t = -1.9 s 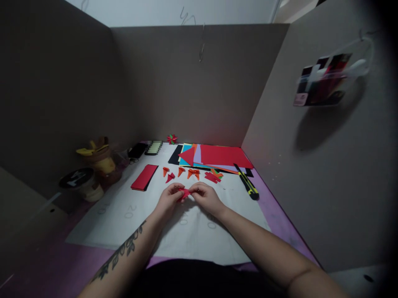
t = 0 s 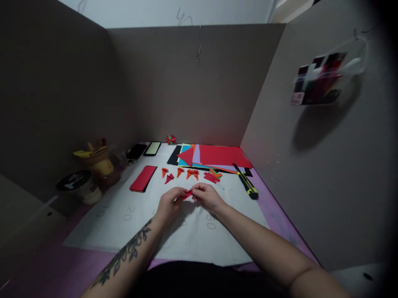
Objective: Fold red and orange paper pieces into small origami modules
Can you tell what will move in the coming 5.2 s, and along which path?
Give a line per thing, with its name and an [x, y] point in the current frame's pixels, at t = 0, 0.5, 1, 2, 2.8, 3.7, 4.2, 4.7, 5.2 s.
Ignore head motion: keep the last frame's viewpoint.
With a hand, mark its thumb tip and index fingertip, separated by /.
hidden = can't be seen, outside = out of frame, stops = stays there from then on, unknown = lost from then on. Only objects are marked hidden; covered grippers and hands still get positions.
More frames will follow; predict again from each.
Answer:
left hand: [184, 196]/[188, 197] [187, 199]/[189, 196] [189, 196]/[188, 196] [186, 190]/[186, 191] [180, 196]/[186, 186] [188, 192]/[187, 186] [189, 194]/[189, 188] [192, 195]/[185, 186] [189, 191]/[186, 183]

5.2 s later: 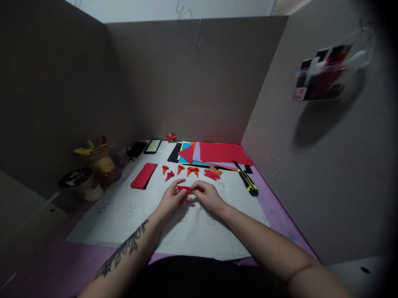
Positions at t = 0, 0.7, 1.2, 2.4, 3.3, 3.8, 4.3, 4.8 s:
small folded red origami piece: [185, 190] [185, 190] [185, 190] [185, 191] [183, 186] [189, 182] [185, 190] [190, 196]
left hand: [189, 188]/[186, 181] [190, 194]/[186, 179] [190, 195]/[187, 180] [185, 187]/[176, 182] [188, 190]/[180, 182] [174, 179]/[168, 176] [188, 193]/[184, 184] [189, 193]/[186, 188]
right hand: [194, 190]/[190, 190] [195, 189]/[191, 189] [194, 189]/[193, 189] [192, 191]/[191, 189] [189, 192]/[190, 186] [194, 189]/[197, 183] stops

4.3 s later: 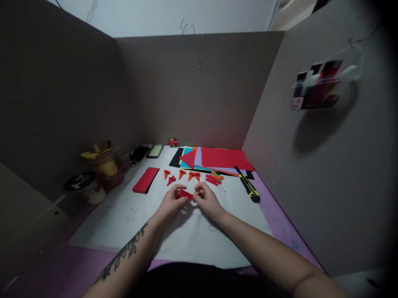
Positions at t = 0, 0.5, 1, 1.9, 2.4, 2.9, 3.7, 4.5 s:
small folded red origami piece: [187, 195] [192, 200] [191, 196] [192, 189] [193, 189] [190, 198] stops
left hand: [190, 197]/[186, 188] [191, 197]/[188, 193] [188, 195]/[187, 194] [189, 194]/[187, 196] [189, 192]/[184, 188] [190, 196]/[190, 200] [191, 197]/[189, 202] [190, 195]/[188, 197]
right hand: [194, 196]/[196, 191] [196, 193]/[196, 189] [196, 199]/[190, 197] [193, 191]/[197, 192] [194, 188]/[203, 186] [193, 194]/[197, 190] [192, 193]/[193, 197] [192, 200]/[195, 203]

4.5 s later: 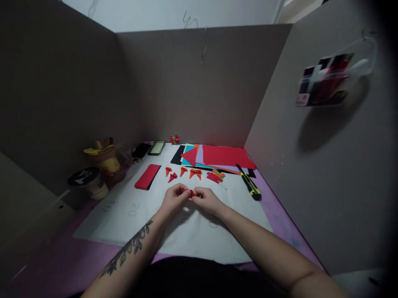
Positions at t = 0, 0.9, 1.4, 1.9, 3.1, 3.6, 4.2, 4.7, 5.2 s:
left hand: [191, 192]/[189, 194] [185, 186]/[182, 191] [185, 185]/[185, 188] [189, 191]/[191, 186] [188, 190]/[189, 194] [187, 190]/[189, 191] [188, 192]/[189, 193] [191, 192]/[193, 193] [194, 197]/[194, 196]
right hand: [192, 197]/[196, 200] [193, 196]/[194, 199] [192, 193]/[187, 190] [196, 190]/[195, 185] [193, 186]/[193, 191] [193, 187]/[193, 190] [194, 190]/[194, 190] [196, 191]/[194, 192] [196, 193]/[196, 196]

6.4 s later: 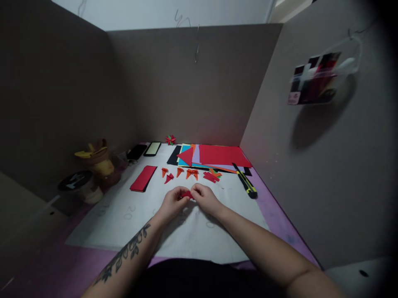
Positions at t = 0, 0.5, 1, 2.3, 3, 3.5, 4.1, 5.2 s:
small folded red origami piece: [187, 195] [187, 198] [186, 192] [189, 195] [191, 189] [191, 190] [188, 190] [178, 183]
left hand: [190, 197]/[190, 193] [188, 194]/[187, 199] [181, 188]/[181, 193] [187, 193]/[188, 198] [187, 192]/[187, 198] [184, 190]/[185, 192] [187, 192]/[185, 198] [160, 180]/[161, 181]
right hand: [193, 191]/[193, 196] [191, 195]/[191, 199] [194, 190]/[195, 195] [192, 192]/[194, 195] [191, 191]/[193, 195] [193, 190]/[197, 194] [198, 183]/[200, 186] [181, 180]/[185, 183]

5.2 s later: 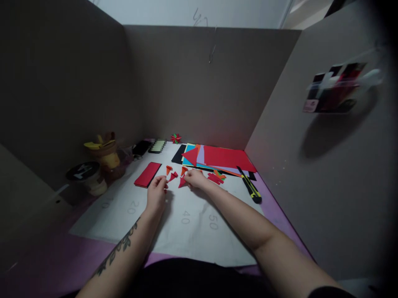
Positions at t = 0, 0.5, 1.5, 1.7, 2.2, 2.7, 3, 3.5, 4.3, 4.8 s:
red rectangular paper strip: [148, 174] [148, 174] [150, 172] [151, 172] [151, 172] [150, 172] [150, 172] [151, 172] [187, 178] [190, 180]
left hand: [167, 177]/[166, 178] [149, 171]/[148, 171] [156, 178]/[149, 179] [156, 179]/[149, 180] [155, 178]/[149, 178] [156, 178]/[147, 176] [154, 178]/[145, 173] [154, 176]/[143, 168] [184, 182]/[180, 174] [193, 197]/[190, 185]
right hand: [186, 179]/[189, 183] [186, 188]/[188, 189] [185, 202]/[184, 200] [185, 202]/[184, 200] [185, 202]/[184, 200] [185, 202]/[184, 200] [185, 202]/[184, 200] [185, 202]/[184, 200] [192, 186]/[189, 182] [192, 191]/[189, 181]

